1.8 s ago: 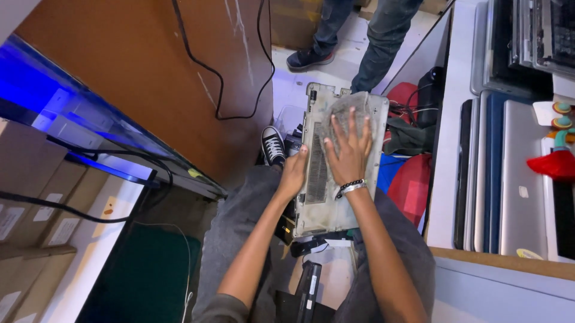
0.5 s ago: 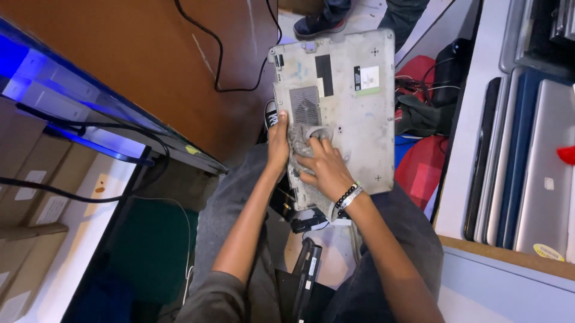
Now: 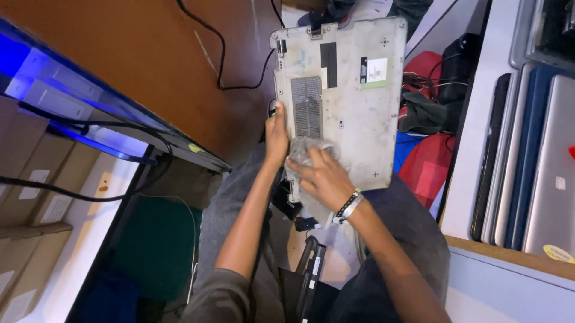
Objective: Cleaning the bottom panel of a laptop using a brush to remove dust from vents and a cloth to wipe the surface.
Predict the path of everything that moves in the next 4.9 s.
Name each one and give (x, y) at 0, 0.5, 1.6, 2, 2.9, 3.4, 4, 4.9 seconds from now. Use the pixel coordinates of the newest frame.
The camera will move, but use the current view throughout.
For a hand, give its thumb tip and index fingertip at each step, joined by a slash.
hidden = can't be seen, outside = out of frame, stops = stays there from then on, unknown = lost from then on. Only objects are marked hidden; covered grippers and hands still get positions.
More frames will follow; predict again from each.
silver laptop bottom panel: (340, 109) (341, 110) (322, 109) (326, 105) (318, 95) stops
grey cleaning cloth: (310, 170) (313, 146) (362, 175) (350, 170) (307, 208) (335, 190) (363, 153) (357, 165)
left hand: (277, 109)/(292, 126) (276, 107)/(290, 128) (266, 102)/(284, 121) (270, 104)/(282, 125) (255, 105)/(273, 117) (256, 106)/(273, 119) (256, 107)/(276, 120) (251, 101)/(275, 118)
right hand: (299, 181)/(289, 168) (307, 165)/(298, 157) (363, 148)/(345, 132) (338, 146)/(345, 116) (304, 197)/(287, 187) (329, 185)/(320, 175) (370, 158)/(359, 149) (357, 179)/(347, 173)

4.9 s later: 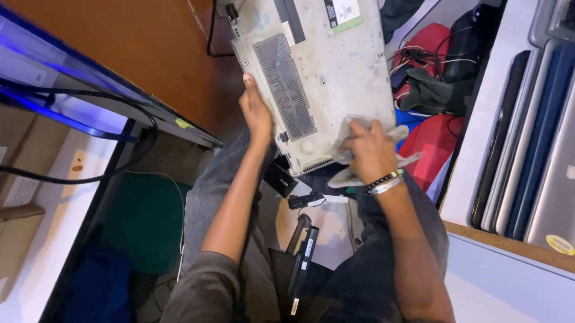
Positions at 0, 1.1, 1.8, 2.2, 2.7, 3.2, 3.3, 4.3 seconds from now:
silver laptop bottom panel: (318, 68) (333, 77) (325, 99) (321, 109) (325, 127) (322, 138) (323, 135) (323, 146)
grey cleaning cloth: (358, 145) (415, 113) (384, 121) (387, 100) (344, 93) (310, 116) (294, 133) (305, 126)
left hand: (246, 72)/(272, 92) (258, 70)/(281, 92) (232, 60)/(253, 60) (259, 80)/(283, 83) (268, 101)/(290, 113) (273, 108)/(293, 120) (271, 106)/(290, 118) (284, 115)/(298, 129)
right hand: (357, 160)/(347, 154) (430, 98)/(457, 75) (386, 94)/(400, 79) (391, 85)/(410, 69) (337, 94)/(339, 71) (301, 126)/(303, 114) (289, 135)/(290, 123) (299, 126)/(297, 110)

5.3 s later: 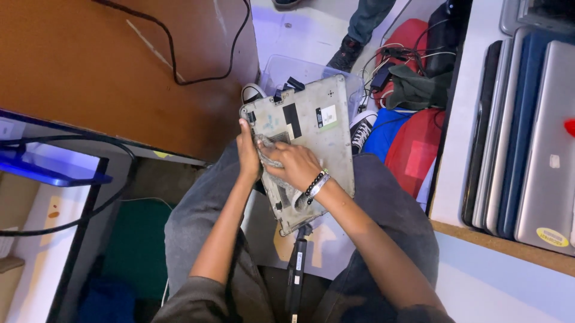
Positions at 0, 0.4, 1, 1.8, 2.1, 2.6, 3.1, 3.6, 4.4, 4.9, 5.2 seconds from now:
silver laptop bottom panel: (302, 151) (305, 154) (304, 150) (299, 154) (291, 151) (275, 124) (277, 122) (295, 115) (304, 161) (320, 155) (325, 142)
grey cleaning cloth: (279, 169) (313, 132) (341, 123) (322, 124) (332, 119) (352, 197) (348, 122) (363, 117) (348, 132) (358, 109) (371, 107)
left hand: (243, 122)/(263, 127) (276, 119)/(272, 130) (280, 126)/(269, 135) (278, 128)/(270, 137) (270, 130)/(262, 139) (234, 115)/(228, 130) (231, 114)/(225, 126) (221, 116)/(222, 114) (253, 129)/(282, 125) (249, 127)/(252, 127) (243, 115)/(261, 130)
right hand: (266, 165)/(262, 155) (306, 133)/(301, 112) (345, 108)/(345, 87) (317, 115)/(312, 95) (333, 112)/(334, 92) (330, 168)/(340, 158) (353, 110)/(369, 86) (363, 108)/(371, 89) (354, 128)/(345, 109) (363, 105)/(365, 80) (372, 102)/(382, 84)

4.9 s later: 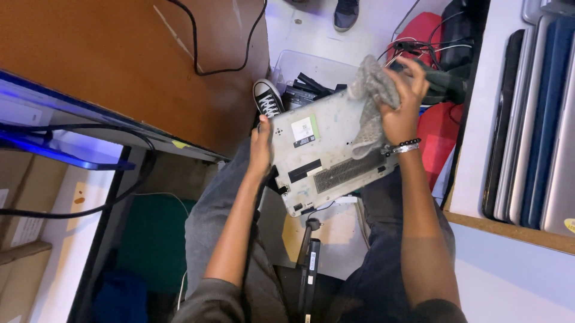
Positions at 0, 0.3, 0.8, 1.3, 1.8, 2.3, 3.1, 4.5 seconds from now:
silver laptop bottom panel: (332, 147) (338, 134) (331, 137) (322, 134) (320, 139) (328, 142) (330, 143) (312, 115)
grey cleaning cloth: (372, 100) (385, 100) (336, 128) (333, 132) (332, 129) (321, 139) (332, 136) (335, 142)
left hand: (263, 118)/(263, 121) (258, 106)/(274, 122) (264, 113)/(274, 124) (256, 115)/(264, 139) (265, 117)/(267, 144) (262, 114)/(262, 119) (250, 114)/(256, 119) (230, 115)/(237, 115)
right hand: (377, 97)/(380, 71) (385, 94)/(396, 76) (331, 121)/(331, 99) (340, 116)/(342, 99) (338, 115)/(343, 99) (315, 126)/(317, 108) (329, 122)/(330, 104) (312, 138)/(310, 128)

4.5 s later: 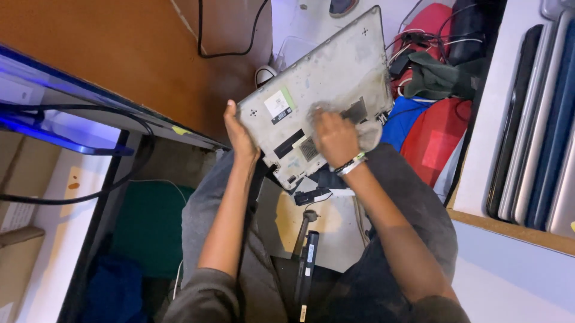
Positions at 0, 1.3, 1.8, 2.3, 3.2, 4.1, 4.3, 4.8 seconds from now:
silver laptop bottom panel: (320, 104) (325, 111) (328, 128) (325, 126) (324, 117) (359, 95) (361, 102) (332, 128)
grey cleaning cloth: (341, 133) (367, 120) (357, 116) (330, 113) (405, 110) (410, 93) (406, 89) (372, 104)
left hand: (235, 101)/(242, 101) (239, 100)/(248, 101) (250, 100)/(259, 109) (244, 97)/(259, 109) (223, 95)/(245, 101) (243, 132)/(291, 102) (257, 143)/(293, 113) (285, 138)/(273, 113)
right hand: (318, 128)/(317, 118) (362, 104)/(368, 85) (350, 106)/(351, 84) (324, 121)/(319, 100) (402, 82)/(422, 63) (404, 86)/(423, 61) (401, 89)/(415, 64) (371, 108)/(365, 81)

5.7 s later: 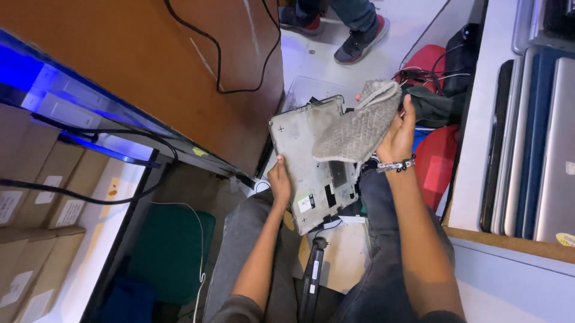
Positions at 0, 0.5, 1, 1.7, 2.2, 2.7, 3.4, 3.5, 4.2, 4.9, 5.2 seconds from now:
silver laptop bottom panel: (316, 165) (325, 158) (320, 150) (342, 164) (333, 157) (313, 153) (311, 152) (316, 153) (307, 151) stops
grey cleaning cloth: (361, 124) (338, 128) (319, 154) (349, 120) (320, 124) (290, 136) (282, 137) (290, 135) (288, 140) (288, 111) (296, 116)
left hand: (279, 158)/(286, 175) (293, 155)/(300, 173) (276, 151)/(287, 156) (291, 148)/(306, 146) (283, 154)/(300, 156) (271, 156)/(283, 167) (269, 157)/(281, 168) (273, 158)/(283, 169) (260, 153)/(273, 162) (258, 156)/(271, 165) (256, 157)/(270, 164)
right hand: (405, 94)/(380, 84) (331, 128)/(358, 98) (289, 175)/(294, 167) (326, 125)/(332, 115) (305, 141)/(302, 132) (289, 151)/(280, 149) (274, 156)/(270, 146) (283, 151)/(277, 142) (288, 156)/(271, 149) (295, 135)/(282, 126) (300, 139)/(291, 122)

